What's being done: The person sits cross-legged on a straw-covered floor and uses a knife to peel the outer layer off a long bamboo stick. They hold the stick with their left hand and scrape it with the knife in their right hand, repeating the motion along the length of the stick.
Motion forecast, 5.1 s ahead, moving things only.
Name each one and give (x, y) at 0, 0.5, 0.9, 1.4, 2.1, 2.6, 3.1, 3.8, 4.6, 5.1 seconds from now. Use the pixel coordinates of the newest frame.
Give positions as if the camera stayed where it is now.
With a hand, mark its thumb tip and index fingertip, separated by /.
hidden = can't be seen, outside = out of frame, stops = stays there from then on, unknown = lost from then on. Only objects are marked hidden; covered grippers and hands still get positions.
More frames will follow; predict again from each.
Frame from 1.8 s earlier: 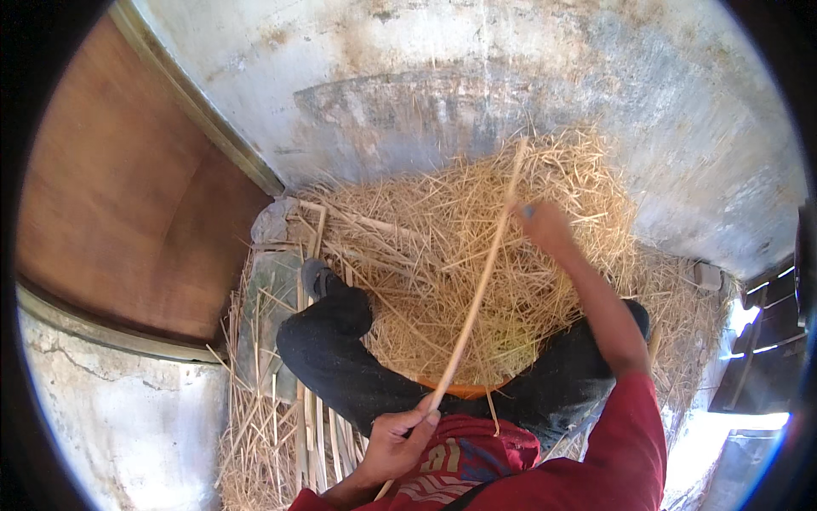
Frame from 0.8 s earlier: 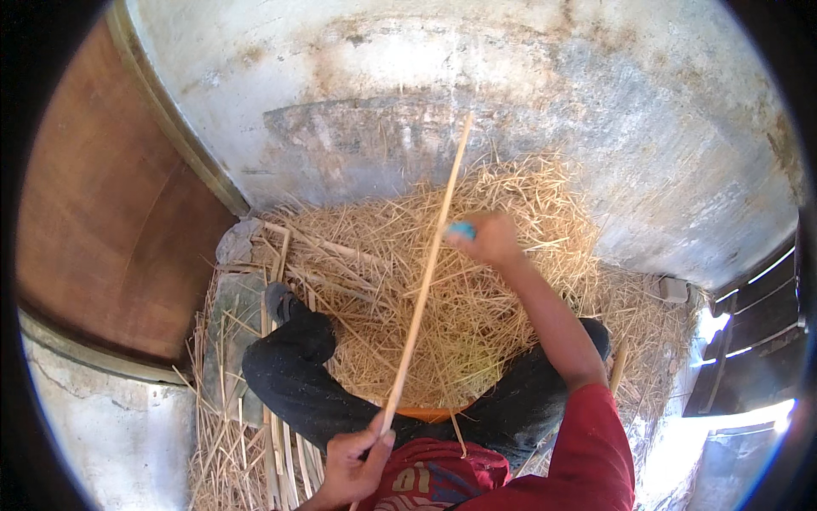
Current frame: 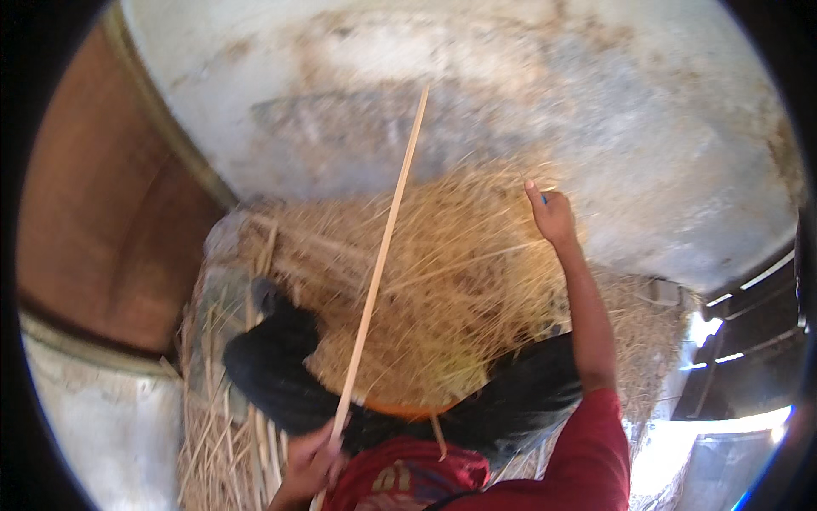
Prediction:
long thin bamboo strip: (371, 299) (367, 335) (383, 348) (379, 332) (427, 359) (362, 351) (365, 333) (480, 447) (378, 331) (409, 348)
blue-handled utility knife: (544, 199) (397, 342) (415, 312) (409, 318) (493, 203) (497, 226) (393, 320) (484, 215) (399, 330) (484, 206)
left hand: (332, 437)/(342, 419) (354, 383)/(372, 365) (373, 399)/(387, 381) (365, 409)/(371, 385) (380, 458)/(388, 436) (348, 435)/(348, 418) (354, 409)/(355, 386) (410, 483)/(415, 477) (361, 417)/(368, 396) (367, 455)/(373, 437)
right hand: (523, 192)/(535, 215) (387, 368)/(421, 336) (403, 318)/(433, 299) (390, 353)/(419, 331) (481, 205)/(498, 223) (476, 223)/(499, 239) (379, 344)/(412, 323) (462, 208)/(484, 233) (390, 325)/(425, 308) (465, 203)/(482, 226)

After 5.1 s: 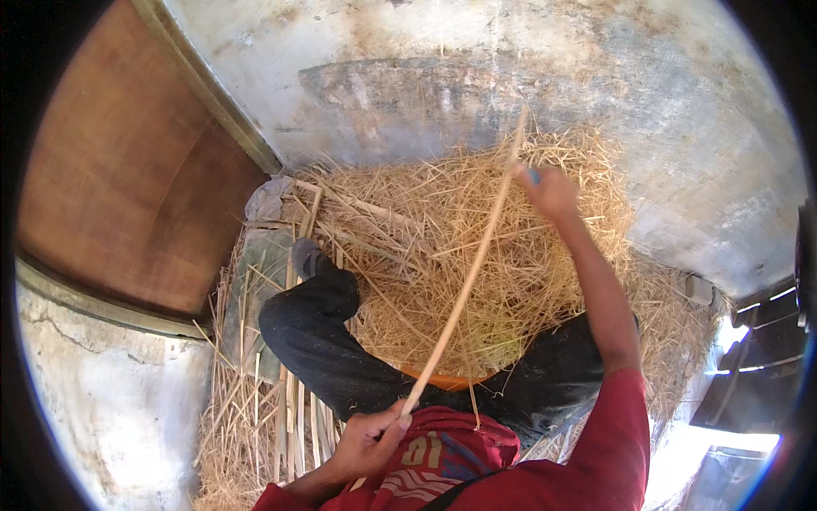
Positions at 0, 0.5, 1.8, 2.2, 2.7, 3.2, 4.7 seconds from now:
long thin bamboo strip: (457, 310) (436, 328) (424, 306) (439, 305) (415, 297) (423, 298) (428, 312)
blue-handled utility knife: (534, 176) (592, 182) (446, 296) (492, 209) (432, 304) (467, 230) (491, 236)
left hand: (405, 421)/(412, 402) (391, 426)/(395, 421) (412, 369)/(411, 352) (411, 375)/(412, 360) (401, 360)/(401, 358) (410, 365)/(411, 362) (402, 389)/(404, 365)
right hand: (517, 172)/(531, 197) (576, 170)/(585, 191) (435, 311)/(465, 289) (453, 241)/(487, 239) (423, 309)/(455, 293) (455, 231)/(486, 242) (459, 250)/(485, 259)

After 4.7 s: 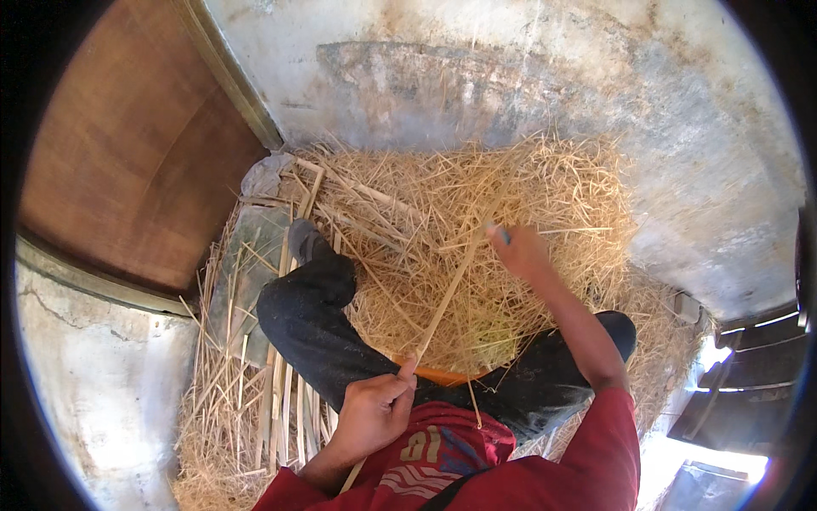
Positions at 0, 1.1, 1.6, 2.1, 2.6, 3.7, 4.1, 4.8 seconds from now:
long thin bamboo strip: (442, 308) (437, 305) (436, 306) (470, 328) (440, 292) (441, 312) (431, 290) (436, 291)
blue-handled utility knife: (503, 235) (490, 239) (500, 212) (591, 185) (442, 330) (504, 230) (449, 295) (442, 316)
left hand: (410, 386)/(413, 361) (405, 376)/(410, 353) (402, 381)/(406, 357) (402, 429)/(407, 406) (409, 366)/(415, 345) (399, 395)/(402, 371) (401, 388)/(407, 366) (399, 400)/(400, 375)
right hand: (471, 246)/(493, 257) (457, 263)/(494, 269) (460, 247)/(500, 254) (579, 169)/(592, 199) (437, 334)/(469, 318) (460, 262)/(491, 262) (430, 317)/(468, 293) (436, 321)/(474, 301)

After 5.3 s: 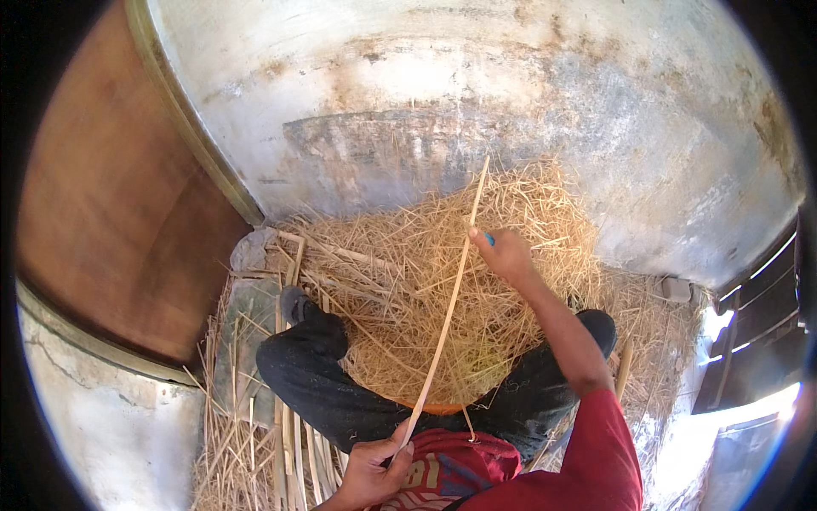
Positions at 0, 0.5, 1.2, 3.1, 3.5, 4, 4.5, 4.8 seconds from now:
long thin bamboo strip: (444, 335) (458, 332) (419, 300) (423, 299) (443, 298) (435, 301) (424, 301) (431, 306)
blue-handled utility knife: (489, 239) (530, 191) (441, 309) (445, 284) (496, 186) (560, 161) (453, 278) (475, 215)
left hand: (407, 445)/(404, 420) (404, 460)/(403, 465) (403, 359)/(411, 342) (387, 417)/(400, 404) (392, 444)/(401, 439) (383, 457)/(394, 454) (399, 402)/(406, 387) (397, 419)/(403, 405)
right hand: (452, 264)/(478, 278) (516, 182)/(532, 203) (435, 326)/(456, 305) (431, 292)/(467, 285) (481, 193)/(509, 194) (543, 146)/(560, 177) (433, 300)/(463, 290) (455, 219)/(486, 232)

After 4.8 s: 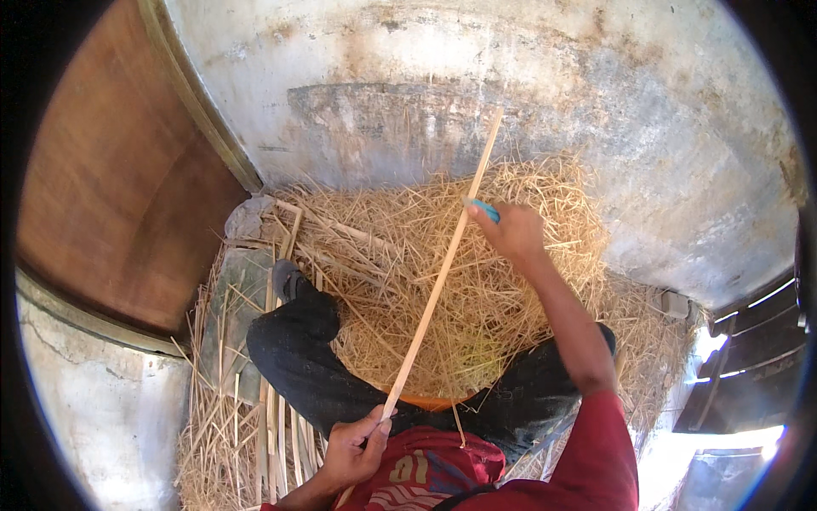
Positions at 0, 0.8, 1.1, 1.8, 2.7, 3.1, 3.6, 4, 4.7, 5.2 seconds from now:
long thin bamboo strip: (430, 307) (447, 319) (450, 318) (454, 294) (410, 323) (428, 330) (434, 337) (470, 344) (425, 321) (404, 325)
blue-handled utility knife: (486, 211) (494, 250) (512, 213) (545, 222) (440, 299) (448, 323) (486, 253) (579, 186) (463, 297) (430, 305)
left hand: (386, 425)/(392, 409) (387, 452)/(389, 439) (382, 457)/(384, 440) (384, 445)/(388, 432) (389, 415)/(390, 389) (391, 437)/(390, 414) (391, 452)/(394, 434) (389, 468)/(392, 453) (394, 409)/(404, 385) (381, 420)/(382, 392)
right hand: (464, 214)/(495, 229) (476, 250)/(502, 267) (489, 226)/(519, 231) (527, 207)/(542, 239) (423, 315)/(462, 297) (436, 319)/(459, 301) (467, 256)/(493, 263) (564, 172)/(576, 201) (445, 308)/(469, 310) (416, 306)/(456, 300)

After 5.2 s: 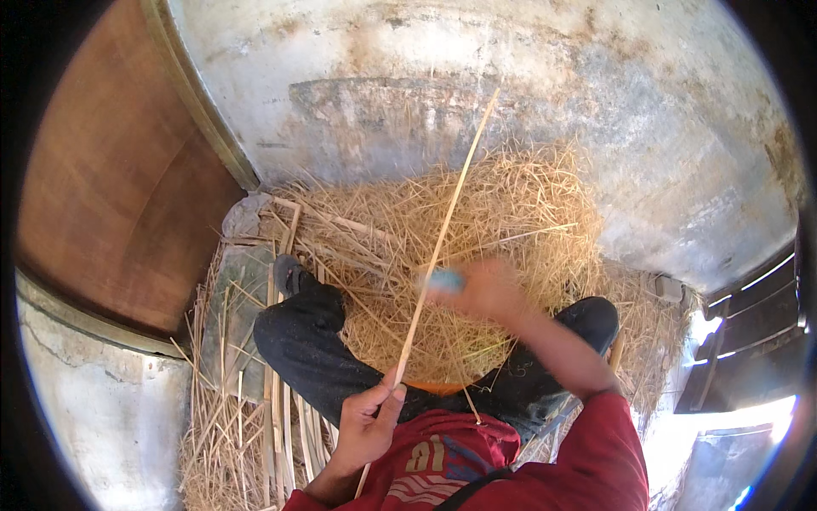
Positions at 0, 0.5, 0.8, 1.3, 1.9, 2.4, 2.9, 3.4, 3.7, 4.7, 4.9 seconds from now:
long thin bamboo strip: (421, 298) (414, 300) (411, 304) (423, 308) (435, 313) (440, 325) (423, 300) (420, 300) (414, 296) (441, 310) (439, 291)
blue-handled utility knife: (444, 280) (438, 287) (442, 275) (441, 298) (452, 313) (591, 201) (441, 312) (433, 312) (444, 262) (563, 192) (452, 315)
left hand: (401, 395)/(401, 366) (394, 394)/(391, 363) (393, 391)/(392, 362) (401, 401)/(402, 375) (404, 402)/(405, 376) (385, 441)/(388, 418) (402, 369)/(407, 347) (403, 385)/(400, 361) (399, 384)/(399, 361) (395, 425)/(398, 409) (414, 366)/(422, 347)
right hand: (432, 279)/(468, 276) (418, 318)/(456, 301) (420, 306)/(459, 294) (427, 313)/(456, 301) (441, 310)/(462, 299) (576, 185)/(585, 209) (429, 322)/(460, 308) (425, 316)/(455, 304) (432, 265)/(470, 263) (549, 181)/(561, 205) (442, 323)/(462, 310)

